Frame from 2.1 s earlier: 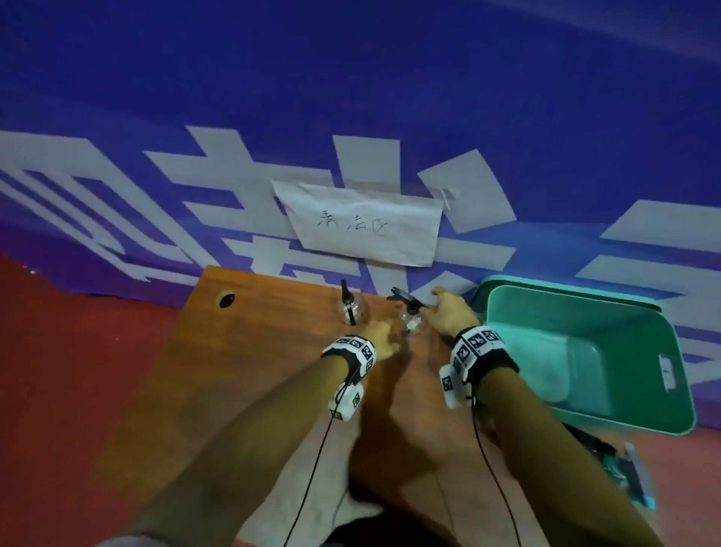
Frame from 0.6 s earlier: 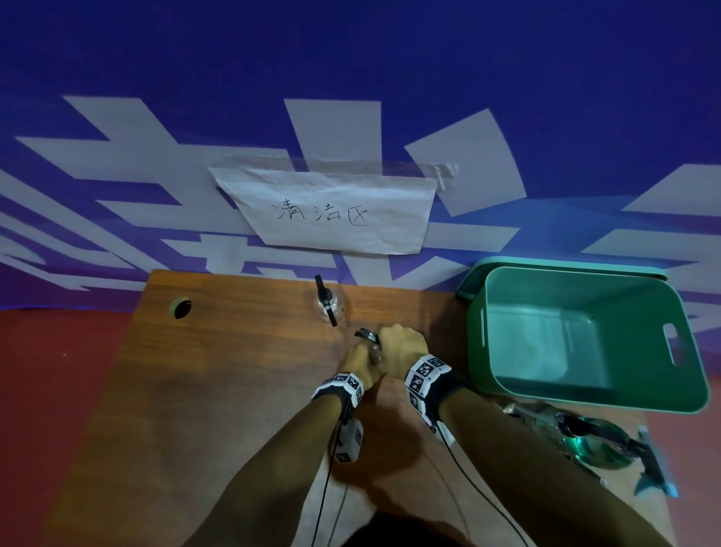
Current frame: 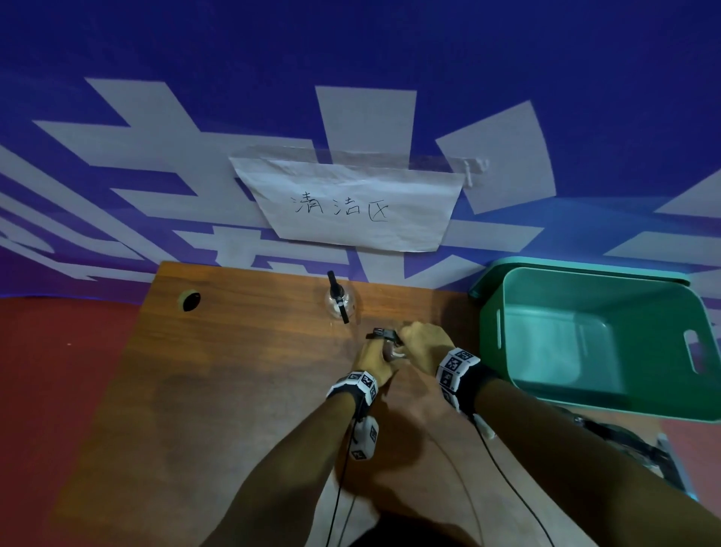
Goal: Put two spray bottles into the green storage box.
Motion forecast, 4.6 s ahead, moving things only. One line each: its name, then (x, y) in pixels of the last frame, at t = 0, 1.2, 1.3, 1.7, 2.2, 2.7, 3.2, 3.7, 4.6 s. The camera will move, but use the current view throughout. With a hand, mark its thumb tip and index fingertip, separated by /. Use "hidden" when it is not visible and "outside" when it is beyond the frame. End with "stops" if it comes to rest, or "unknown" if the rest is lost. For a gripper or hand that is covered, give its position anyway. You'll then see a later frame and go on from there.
clear spray bottle with black trigger: (340, 300) (340, 300) (340, 300) (340, 300) (340, 300) (340, 300) (338, 302) (331, 314) (329, 362)
left hand: (406, 364)/(398, 359) (398, 362)/(400, 369) (399, 361)/(401, 368) (394, 362)/(396, 368) (401, 360)/(398, 360) (338, 374)/(326, 348) (325, 326)/(309, 301) (327, 329)/(319, 309) (334, 379)/(332, 366)
right hand: (401, 346)/(404, 339) (395, 347)/(405, 328) (395, 345)/(406, 328) (395, 346)/(407, 331) (400, 347)/(408, 337) (372, 351)/(408, 301) (333, 300)/(346, 273) (329, 308)/(329, 303) (324, 363)/(332, 351)

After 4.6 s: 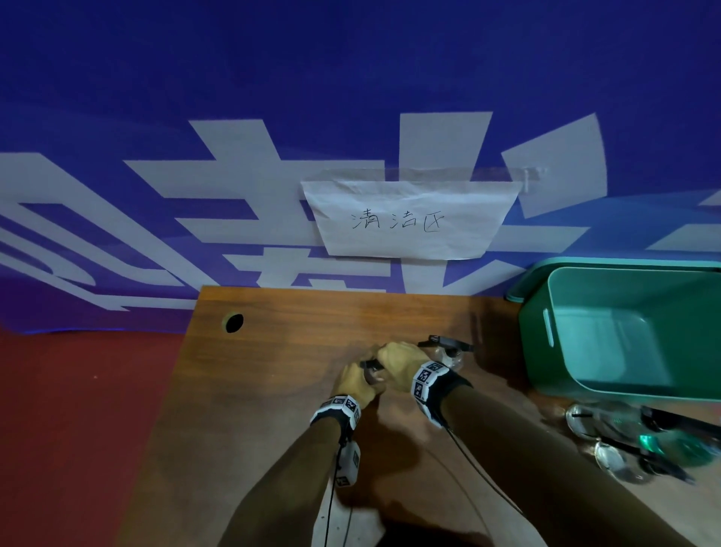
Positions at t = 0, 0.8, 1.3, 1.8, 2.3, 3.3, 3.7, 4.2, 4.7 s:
clear spray bottle with black trigger: (448, 352) (448, 352) (448, 352) (448, 352) (447, 376) (436, 428) (501, 377) (666, 359) outside
clear spray bottle with black trigger: (374, 373) (369, 370) (368, 370) (381, 368) (389, 370) (386, 392) (404, 382) (509, 376) outside
left hand: (387, 388)/(382, 376) (382, 384)/(378, 378) (380, 387)/(375, 380) (385, 382)/(352, 332) (386, 372)/(382, 369) (381, 396)/(375, 395) (401, 385)/(401, 380) (522, 357)/(511, 359) outside
right hand: (379, 372)/(384, 360) (374, 370)/(378, 354) (370, 370)/(376, 355) (431, 332)/(439, 316) (467, 382)/(459, 373) (452, 425)/(448, 403) (478, 391)/(501, 381) (628, 349)/(646, 336) outside

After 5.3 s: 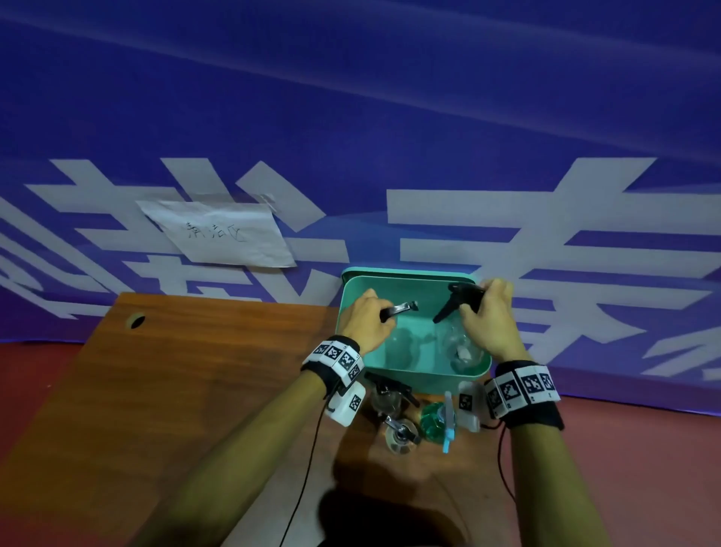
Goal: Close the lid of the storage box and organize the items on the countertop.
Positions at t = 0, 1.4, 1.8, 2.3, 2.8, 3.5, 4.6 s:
clear spray bottle with black trigger: (462, 336) (437, 341) (438, 340) (425, 330) (409, 328) (420, 334) (432, 322)
clear spray bottle with black trigger: (395, 336) (391, 330) (392, 330) (385, 330) (380, 333) (387, 331) (391, 356)
left hand: (394, 317)/(395, 314) (381, 330)/(379, 323) (381, 326)/(380, 318) (372, 280)/(367, 279) (374, 329)/(369, 318) (388, 326)/(377, 315) (393, 350)/(400, 326)
right hand: (464, 306)/(476, 292) (444, 331)/(438, 325) (439, 327)/(439, 314) (451, 281)/(448, 287) (410, 341)/(416, 322) (417, 343)/(424, 335) (423, 329)/(428, 320)

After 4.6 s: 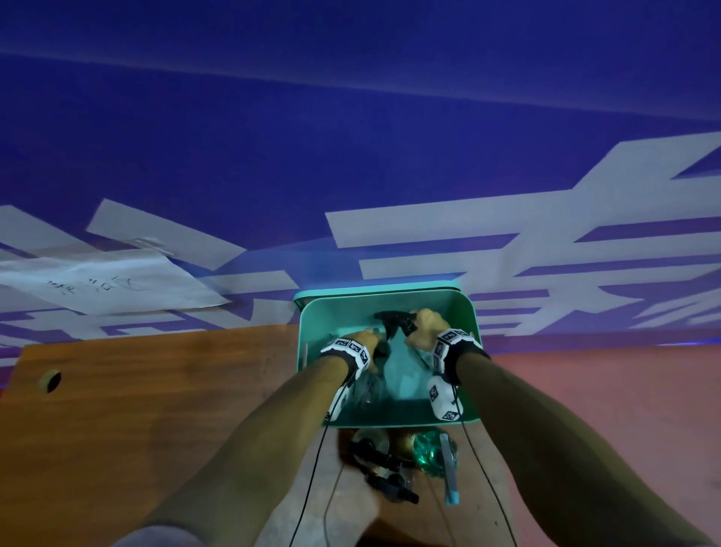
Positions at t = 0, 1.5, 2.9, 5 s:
clear spray bottle with black trigger: (372, 379) (377, 398) (388, 348) (345, 405)
left hand: (373, 372)/(377, 338) (337, 377)/(343, 363) (374, 339)/(386, 310) (308, 288)/(312, 287)
right hand: (404, 345)/(408, 331) (424, 331)/(417, 320) (424, 334)/(416, 327) (445, 286)/(444, 282)

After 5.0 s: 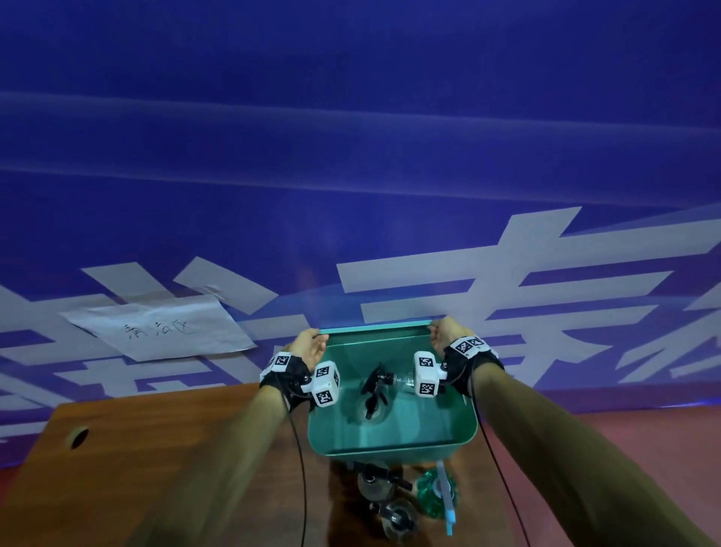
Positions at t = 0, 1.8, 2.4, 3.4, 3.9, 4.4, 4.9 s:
clear spray bottle with black trigger: (406, 383) (402, 413) (405, 390) stops
clear spray bottle with black trigger: (373, 401) (373, 401) (373, 401) (373, 401) (373, 401) (373, 401) (344, 419)
right hand: (431, 330)/(429, 327) (410, 410)/(411, 402) (398, 392)/(395, 384) (409, 404)/(409, 390) (406, 401)/(411, 392) (406, 395)/(411, 369) (347, 402)/(364, 390)

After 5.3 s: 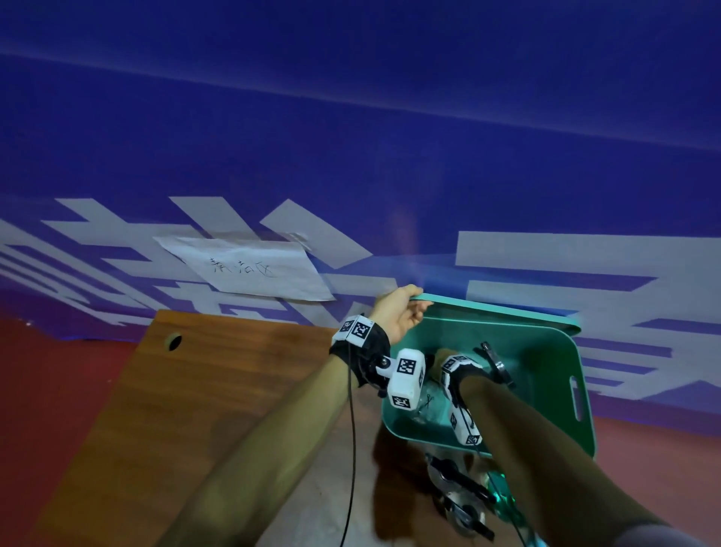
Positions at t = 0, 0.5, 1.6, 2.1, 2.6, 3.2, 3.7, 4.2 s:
clear spray bottle with black trigger: (429, 397) (427, 404) (443, 384) (443, 386) (443, 386) (443, 386) hidden hidden
green storage box lid: (496, 314) (494, 314) (494, 316) (495, 313) (523, 291) (499, 358) (485, 389) (476, 377)
left hand: (420, 296)/(417, 296) (418, 296)/(416, 295) (419, 298)/(419, 298) (419, 288)/(414, 286) (418, 247)/(417, 247) (364, 336)/(360, 345) (395, 404)/(385, 398) (396, 405)/(379, 396)
right hand: (440, 385)/(428, 361) (431, 379)/(433, 376) (442, 385)/(442, 366) (497, 351)/(501, 338) (555, 327)/(555, 335) (627, 348)/(585, 350) (577, 384)/(595, 382) (567, 363)/(589, 344)

